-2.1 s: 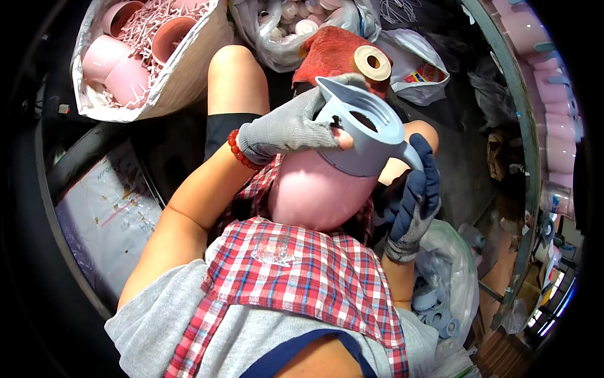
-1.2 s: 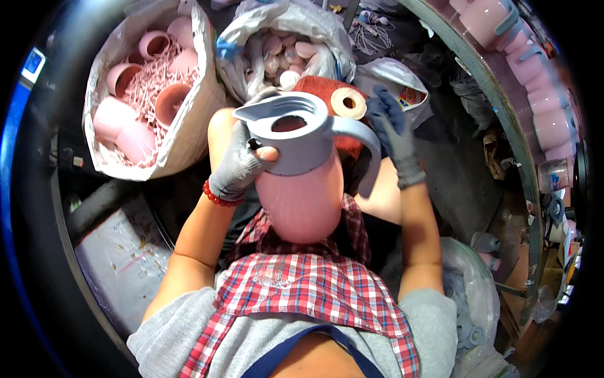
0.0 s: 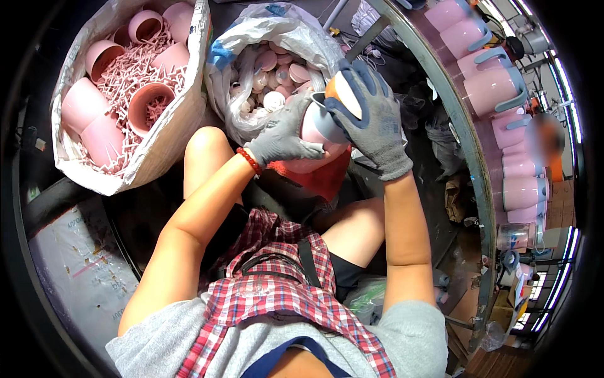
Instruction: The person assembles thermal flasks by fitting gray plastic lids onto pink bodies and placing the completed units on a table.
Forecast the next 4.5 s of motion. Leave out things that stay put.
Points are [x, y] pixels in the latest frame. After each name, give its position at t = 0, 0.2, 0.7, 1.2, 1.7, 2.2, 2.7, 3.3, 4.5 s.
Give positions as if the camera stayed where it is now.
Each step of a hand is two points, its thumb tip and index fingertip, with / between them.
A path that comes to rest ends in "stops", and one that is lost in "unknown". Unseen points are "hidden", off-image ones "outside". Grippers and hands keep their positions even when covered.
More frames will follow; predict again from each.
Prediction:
pink flask with gray lid: [316, 137] [315, 133] [295, 150] [310, 168] [506, 114] [489, 92] [487, 76] stops
cream tape roll: [343, 96] [341, 94] [343, 145] [340, 151] stops
left hand: [322, 152]/[319, 96] [321, 146]/[318, 92] [277, 135]/[284, 98] [288, 143]/[301, 124] [297, 144]/[307, 136] [300, 152]/[308, 139] [294, 187]/[291, 195] [284, 197]/[277, 186] [280, 200]/[276, 188]
right hand: [331, 105]/[347, 65] [330, 102]/[348, 65] [337, 132]/[355, 119] [373, 175]/[371, 145] [523, 143]/[526, 138] [499, 99]/[507, 104] [381, 133]/[403, 107] [342, 159]/[348, 161] [340, 160]/[343, 164]

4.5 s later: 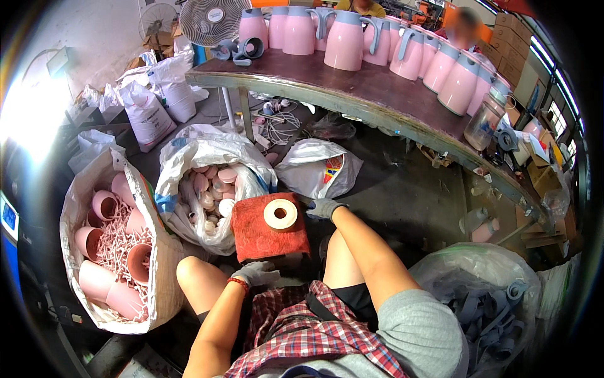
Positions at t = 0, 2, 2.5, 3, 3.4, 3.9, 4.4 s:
pink flask body: hidden [136, 323] [188, 270] [236, 338] [236, 327] [264, 312] [254, 309]
pink plastic sprue: hidden [139, 328] [223, 253] [268, 305] hidden hidden hidden
left hand: [277, 277]/[273, 269] [112, 340]/[109, 328] [139, 292]/[131, 278] [217, 335]/[207, 328] [180, 306]/[196, 303] [219, 281]/[240, 257] [199, 281]/[216, 261]
right hand: [305, 214]/[311, 213] [227, 272]/[232, 257] [230, 275]/[241, 265] [289, 300]/[286, 286] [322, 158]/[299, 149] [362, 267]/[366, 247] [442, 331]/[454, 324]

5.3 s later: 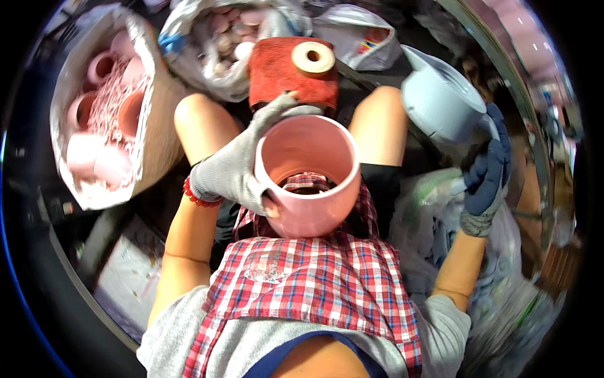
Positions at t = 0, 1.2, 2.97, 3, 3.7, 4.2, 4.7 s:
pink flask body: [307, 177] [312, 205] [296, 64] [298, 64] [279, 61] [282, 73] hidden
gray lid with handle: [444, 99] [313, 144] [289, 30] [290, 31] [246, 3] outside hidden
cream tape roll: [312, 59] [312, 59] [278, 3] [280, 3] [356, 34] [326, 52] [326, 52]
left hand: [273, 230]/[294, 96] [281, 230]/[295, 120] [297, 77]/[258, 22] [297, 75]/[259, 23] [252, 55]/[234, 25] [229, 55]/[260, 45] [239, 46]/[257, 44]
right hand: [494, 146]/[489, 118] [388, 139]/[367, 98] [263, 22]/outside [265, 21]/outside [360, 34]/[359, 27] [336, 9]/[322, 3] unknown

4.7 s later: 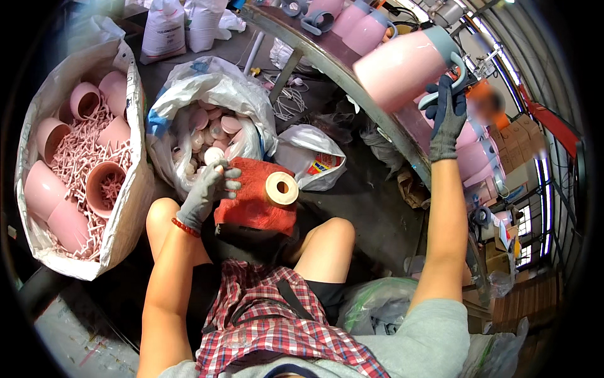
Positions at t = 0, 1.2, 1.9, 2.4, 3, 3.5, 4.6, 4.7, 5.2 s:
gray lid with handle: [443, 47] [419, 64] stops
left hand: [213, 165]/[224, 164] [241, 247]/[231, 242] [246, 245]/[239, 239] stops
right hand: [435, 78]/[432, 79] [419, 132]/[426, 141] [425, 134]/[429, 139] stops

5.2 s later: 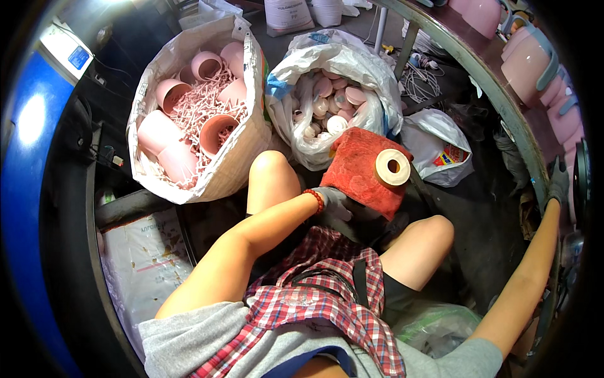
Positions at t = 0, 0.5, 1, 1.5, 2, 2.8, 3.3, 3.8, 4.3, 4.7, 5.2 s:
pink flask body: hidden [155, 257] [169, 238] [149, 199] [241, 206] [249, 258] [304, 257] [343, 255] [339, 250] [318, 230] [334, 261]
gray lid with handle: hidden hidden hidden hidden hidden hidden hidden hidden hidden outside [460, 240]
pink plastic sprue: hidden hidden hidden [165, 187] [273, 192] hidden hidden hidden hidden hidden hidden
left hand: [349, 219]/[348, 211] [193, 178]/[173, 164] [157, 241]/[156, 247] [112, 216]/[122, 200] [193, 168]/[191, 147] [219, 210]/[234, 211] [274, 253]/[294, 191] [327, 183]/[354, 175] [301, 188]/[324, 174] [277, 175]/[300, 169] [293, 250]/[362, 202]
right hand: [555, 154]/[558, 162] [556, 148]/[557, 154] [565, 142]/[563, 144] [307, 133]/[315, 119] [287, 213]/[275, 207] [555, 158]/[546, 127] [358, 201]/[365, 168] [452, 359]/[466, 359] outside outside [490, 284]/[496, 262]

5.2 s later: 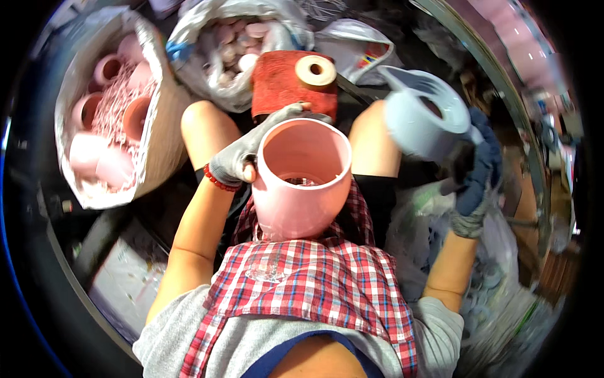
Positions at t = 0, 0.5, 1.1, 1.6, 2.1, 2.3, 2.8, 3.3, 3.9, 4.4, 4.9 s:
pink flask body: [302, 178] [312, 205] [314, 216] [313, 207] [317, 210] [315, 213] [317, 213] [318, 218] [315, 212] [266, 96] [295, 76]
gray lid with handle: [428, 113] [313, 147] [317, 156] [316, 148] [313, 154] [311, 158] [319, 156] [314, 164] [312, 157] [239, 46] [303, 31]
cream tape roll: [315, 71] [315, 71] [315, 71] [315, 71] [315, 71] [315, 71] [315, 71] [315, 71] [315, 71] [310, 74] outside
left hand: [247, 177]/[306, 105] [275, 124]/[313, 113] [320, 128]/[297, 104] [320, 180]/[302, 107] [309, 189]/[295, 119] [295, 194]/[292, 126] [320, 196]/[304, 117] [310, 212]/[298, 124] [309, 203]/[290, 112] [258, 83]/[206, 26] [307, 63]/[281, 10]
right hand: [481, 149]/[476, 127] [388, 128]/[362, 101] [386, 137]/[360, 114] [367, 129]/[348, 116] [363, 148]/[353, 128] [362, 158]/[356, 133] [371, 146]/[351, 131] [379, 149]/[353, 129] [382, 138]/[354, 122] [300, 90]/[309, 54] outside

